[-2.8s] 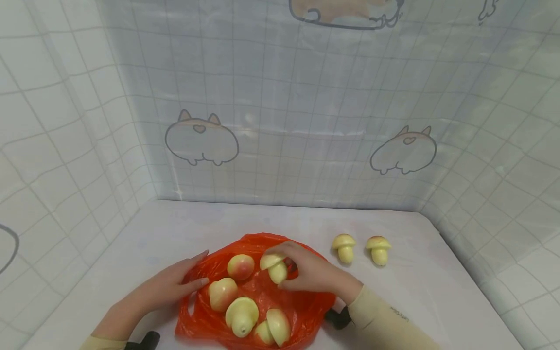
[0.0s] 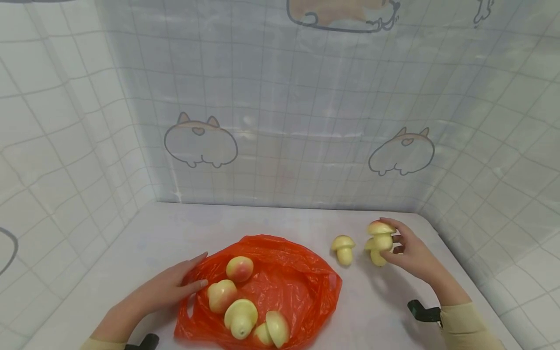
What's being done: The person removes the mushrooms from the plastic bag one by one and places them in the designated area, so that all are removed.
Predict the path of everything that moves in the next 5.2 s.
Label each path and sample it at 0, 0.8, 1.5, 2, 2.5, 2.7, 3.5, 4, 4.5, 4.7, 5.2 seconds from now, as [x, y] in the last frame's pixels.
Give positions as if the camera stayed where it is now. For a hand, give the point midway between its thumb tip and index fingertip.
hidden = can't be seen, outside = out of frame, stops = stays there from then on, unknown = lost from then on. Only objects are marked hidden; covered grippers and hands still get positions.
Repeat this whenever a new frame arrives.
yellow toy mushroom: [381, 234] [409, 239] [411, 250] stops
right hand: [374, 238] [402, 241] [405, 253] [403, 256] [404, 255] [404, 256] [406, 254] [408, 255] [425, 247] [422, 246] [394, 247]

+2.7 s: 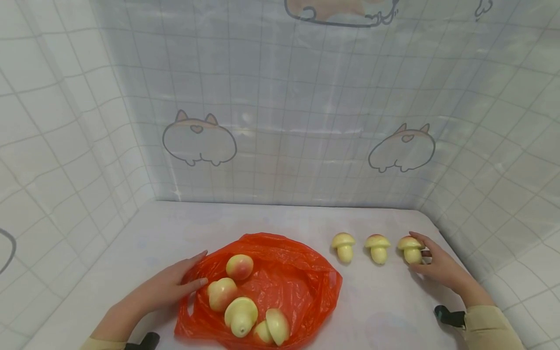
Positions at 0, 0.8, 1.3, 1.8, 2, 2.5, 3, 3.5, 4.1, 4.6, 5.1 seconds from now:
right hand: [404, 252] [406, 251] [408, 252] [426, 244] [423, 243] [395, 244] [360, 260] [332, 273] [300, 289] [277, 307] [268, 323]

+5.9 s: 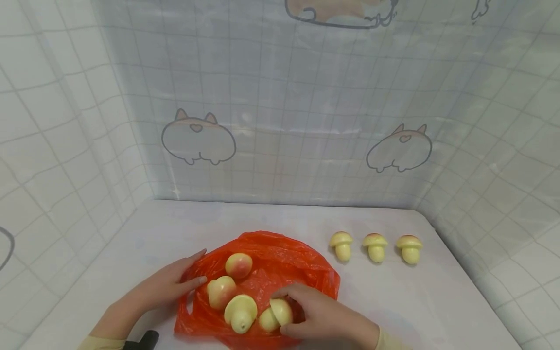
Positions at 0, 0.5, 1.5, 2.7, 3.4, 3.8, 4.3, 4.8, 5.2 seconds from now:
yellow toy mushroom: [277, 315] [279, 299] [269, 301] [297, 275] [334, 256] [349, 253] [375, 243] [398, 238] [425, 234]
right hand: [269, 317] [272, 298] [251, 308] [287, 280] [326, 259] [343, 257] [368, 247] [392, 241] [421, 237]

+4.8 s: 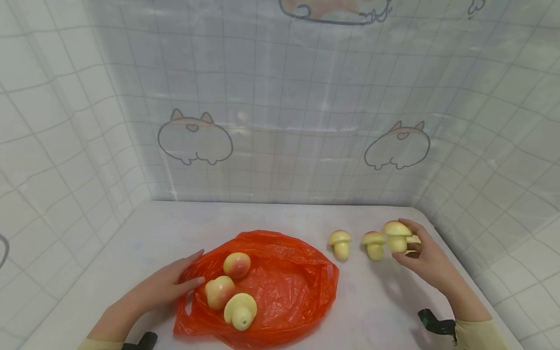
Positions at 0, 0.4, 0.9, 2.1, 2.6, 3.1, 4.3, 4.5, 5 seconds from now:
yellow toy mushroom: [396, 235] [423, 231] [445, 234] [439, 247] [439, 247] stops
right hand: [391, 239] [419, 234] [441, 236] [435, 250] stops

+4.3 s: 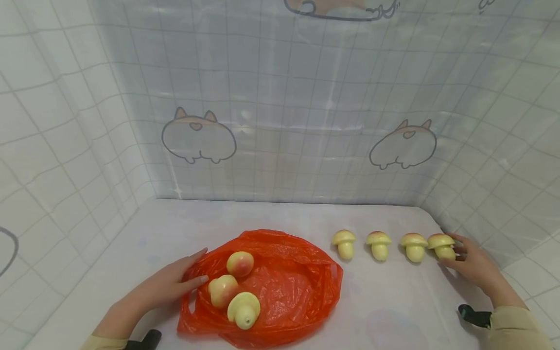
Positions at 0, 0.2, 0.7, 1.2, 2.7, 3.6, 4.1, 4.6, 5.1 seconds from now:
right hand: [442, 249] [443, 249] [443, 248] [443, 249] [446, 249] [443, 249] [443, 248] [446, 248] [457, 238]

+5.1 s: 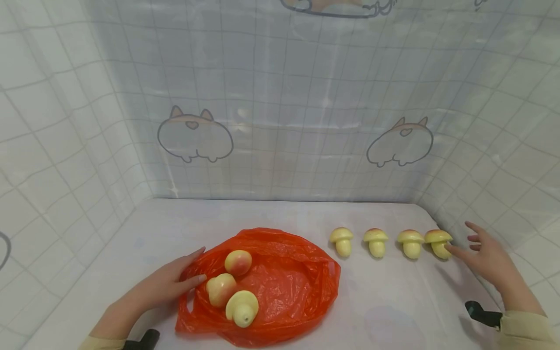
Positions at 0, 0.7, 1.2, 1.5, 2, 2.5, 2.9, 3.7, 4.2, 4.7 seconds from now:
right hand: [453, 235] [398, 217] [353, 227] [333, 235] [302, 250] [276, 266] [258, 279] [239, 301] [231, 313] [229, 321]

